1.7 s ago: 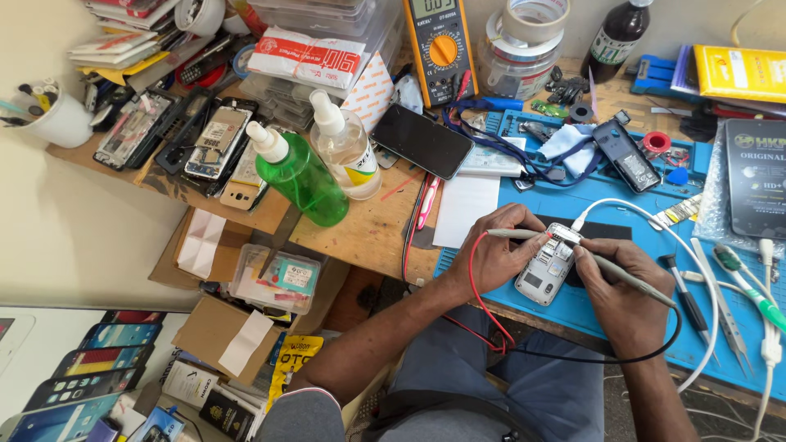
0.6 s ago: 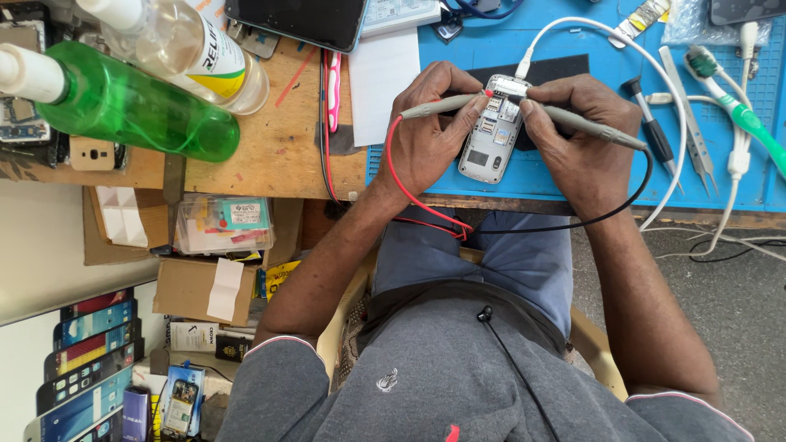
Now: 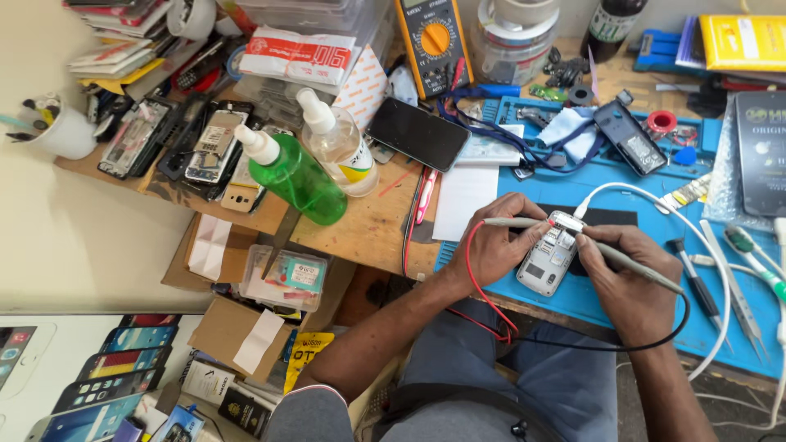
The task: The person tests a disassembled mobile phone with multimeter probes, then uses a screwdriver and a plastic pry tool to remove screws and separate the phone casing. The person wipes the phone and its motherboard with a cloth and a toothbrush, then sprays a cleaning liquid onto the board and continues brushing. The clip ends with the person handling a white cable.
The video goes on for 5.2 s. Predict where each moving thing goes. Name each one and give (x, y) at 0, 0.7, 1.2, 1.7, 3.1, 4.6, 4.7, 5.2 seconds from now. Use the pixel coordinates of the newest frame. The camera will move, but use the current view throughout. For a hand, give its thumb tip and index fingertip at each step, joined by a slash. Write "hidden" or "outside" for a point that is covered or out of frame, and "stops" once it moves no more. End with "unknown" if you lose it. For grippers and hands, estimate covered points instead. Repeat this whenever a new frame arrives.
white disassembled phone: (549, 254) (554, 258) (558, 259) (558, 259) (570, 266) stops
multimeter probe with red lead: (516, 222) (519, 223) (516, 228) (518, 229) (522, 310) (542, 407) (544, 387) (713, 320)
multimeter probe with black lead: (632, 264) (637, 266) (644, 276) (643, 276) (666, 353) (618, 425) (576, 359) (513, 235)
left hand: (549, 227)/(540, 222) (551, 227)/(543, 220) (559, 231)/(546, 225) (556, 232)/(547, 226) (559, 300)/(561, 276) (545, 367)/(604, 354) (512, 315)/(548, 305) (527, 259)/(539, 258)
right hand: (583, 238)/(589, 228) (587, 239)/(593, 238) (591, 246)/(596, 243) (590, 243)/(598, 244) (617, 289)/(623, 266) (577, 414)/(575, 360) (572, 395)/(591, 327) (638, 311)/(628, 304)

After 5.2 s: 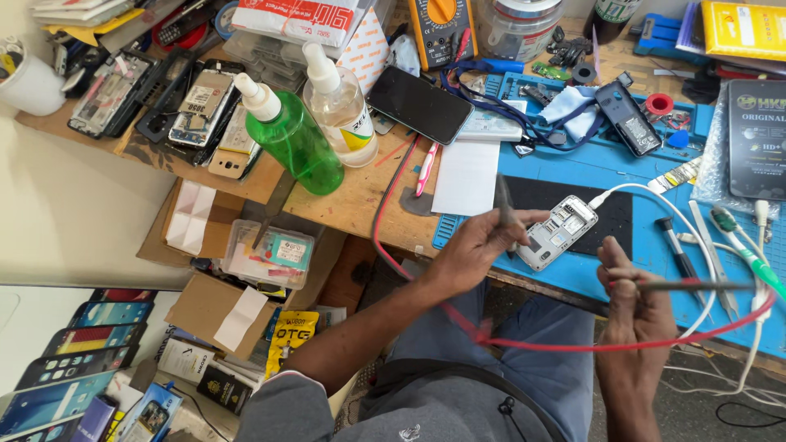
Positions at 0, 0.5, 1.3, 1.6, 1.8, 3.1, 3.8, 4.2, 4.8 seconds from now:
white disassembled phone: (556, 233) (556, 233) (566, 238) (563, 239) (564, 239) (574, 242) (550, 249) stops
multimeter probe with red lead: (688, 285) (742, 306) (637, 265) (633, 265) (634, 264) (738, 326) (600, 310) (672, 363) (607, 318)
multimeter probe with black lead: (505, 206) (482, 213) (528, 197) (528, 200) (528, 200) (572, 226) (523, 264) (516, 254) (516, 262)
white charging cable: (683, 219) (683, 219) (683, 219) (683, 219) (683, 219) (711, 227) (593, 365) (625, 395) (578, 275)
left hand: (517, 229)/(529, 229) (514, 225)/(524, 208) (570, 211)/(571, 210) (569, 214)/(572, 211) (568, 213)/(572, 211) (564, 243)/(558, 221) (525, 257)/(573, 230) (521, 251)/(562, 222) (530, 262)/(569, 223)
right hand: (620, 279)/(611, 273) (655, 268)/(649, 257) (595, 238)/(601, 223) (594, 238)/(599, 224) (593, 237)/(600, 224) (715, 274)/(729, 247) (586, 301)/(597, 289) (642, 322)/(653, 314) (587, 292)/(598, 287)

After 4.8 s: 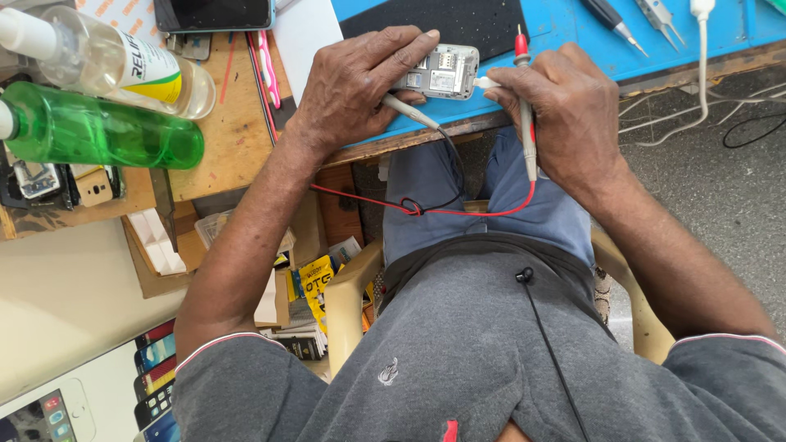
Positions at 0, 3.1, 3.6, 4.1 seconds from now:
white disassembled phone: (435, 70) (377, 36) (377, 36) (455, 50)
multimeter probe with red lead: (526, 113) hidden hidden (527, 73)
multimeter probe with black lead: (409, 110) (256, 219) (264, 194) (372, 113)
white charging cable: (486, 83) outside stops
left hand: (425, 101)/(433, 31) (274, 176)/(218, 77) (274, 174)/(330, 107) (397, 82)/(422, 63)

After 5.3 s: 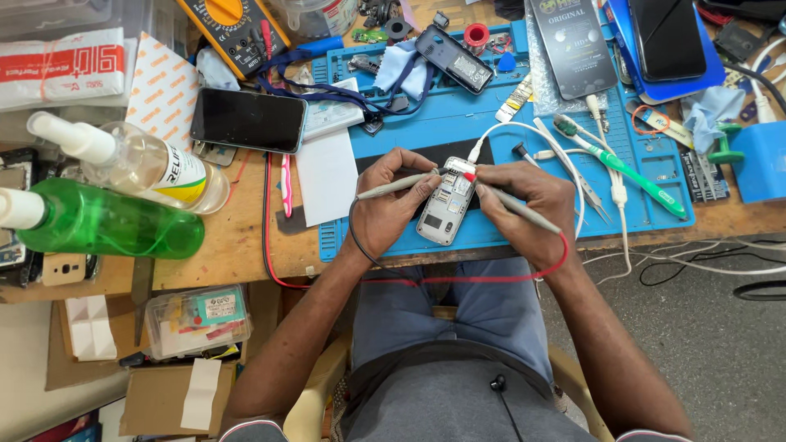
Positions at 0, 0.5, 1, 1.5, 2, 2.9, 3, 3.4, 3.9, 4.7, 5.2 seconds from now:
white disassembled phone: (447, 201) (450, 203) (450, 202) (452, 202) (454, 202) (451, 202) (451, 203) (451, 202) (453, 201) (446, 204) (454, 187)
multimeter probe with red lead: (516, 205) (513, 208) (515, 208) (518, 207) (518, 207) (516, 207) (519, 205) (515, 205) (517, 206) (488, 342) hidden
multimeter probe with black lead: (395, 185) (396, 193) (399, 191) (403, 190) (403, 189) (400, 188) (399, 189) (399, 190) (401, 190) (353, 366) hidden
white charging cable: (559, 150) (559, 150) (559, 150) (559, 150) (559, 150) (559, 150) (559, 150) (559, 150) (559, 150) (559, 150) (579, 231)
left hand: (441, 178)/(432, 170) (440, 183)/(431, 177) (439, 178)/(432, 175) (443, 180)/(434, 179) (443, 180)/(435, 180) (441, 180)/(432, 178) (441, 180)/(432, 177) (442, 181)/(432, 177) (442, 179)/(431, 178) (355, 343)/(378, 325) (456, 225)/(435, 167)
right hand: (483, 191)/(480, 170) (478, 195)/(474, 176) (478, 190)/(476, 170) (480, 191)/(481, 175) (481, 191)/(481, 173) (481, 191)/(479, 174) (482, 191)/(480, 173) (480, 191)/(477, 174) (480, 189)/(479, 170) (462, 348)/(468, 318) (486, 165)/(471, 154)

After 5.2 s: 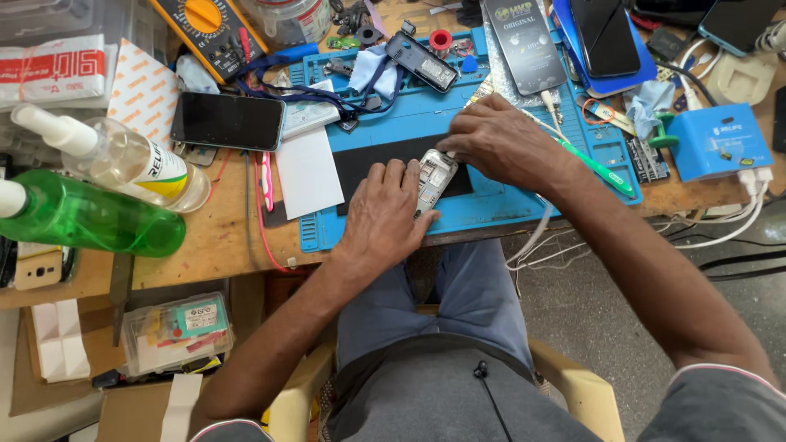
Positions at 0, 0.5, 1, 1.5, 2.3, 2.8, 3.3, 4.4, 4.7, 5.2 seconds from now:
white disassembled phone: (430, 183) (382, 187) (411, 172) (426, 170) (427, 176) (426, 177) (424, 178) (419, 172) stops
white charging cable: (544, 216) (611, 274) (552, 243) hidden hidden hidden hidden hidden hidden hidden
black precision screwdriver: (501, 158) (501, 158) (501, 158) (516, 144) (409, 164) (410, 165) (392, 168) (384, 159) (379, 164) (389, 157)
left hand: (433, 216)/(410, 161) (353, 201)/(381, 157) (392, 199)/(393, 140) (388, 200)/(377, 145) (394, 202)/(391, 164) (394, 202)/(391, 163) (395, 202)/(391, 166) (397, 184)/(394, 177) (396, 185)/(387, 173) (392, 180)/(394, 168)
right hand: (457, 158)/(442, 149) (604, 198)/(606, 184) (580, 241)/(581, 223) (509, 147)/(517, 105) (407, 177)/(411, 126) (408, 179)/(415, 133) (389, 183)/(384, 144) (381, 180)/(361, 141) (390, 186)/(362, 145) (388, 174)/(367, 134)

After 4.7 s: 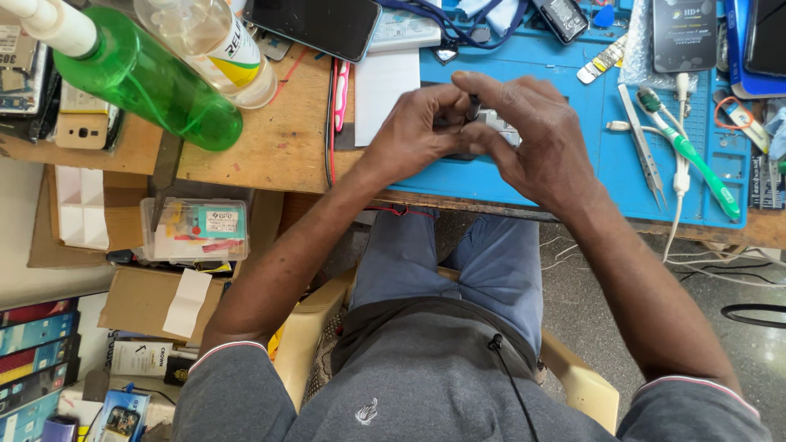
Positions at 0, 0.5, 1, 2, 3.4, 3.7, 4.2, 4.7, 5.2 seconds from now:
black precision screwdriver: (473, 109) (486, 104) (480, 103) (481, 99) (520, 109) (498, 111) (485, 100) (491, 95) (493, 103)
left hand: (477, 139)/(470, 123) (475, 132)/(480, 119) (471, 129)/(479, 121) (481, 130)/(468, 107) (473, 150)/(487, 106) (472, 150)/(489, 105) (457, 147)/(474, 107) (452, 144)/(476, 107) (482, 132)/(487, 117)
right hand: (478, 137)/(471, 81) (479, 123)/(480, 69) (469, 123)/(471, 74) (466, 126)/(475, 71) (497, 121)/(544, 72) (478, 127)/(498, 81) (477, 131)/(482, 71) (485, 109)/(485, 62) (488, 113)/(491, 62)

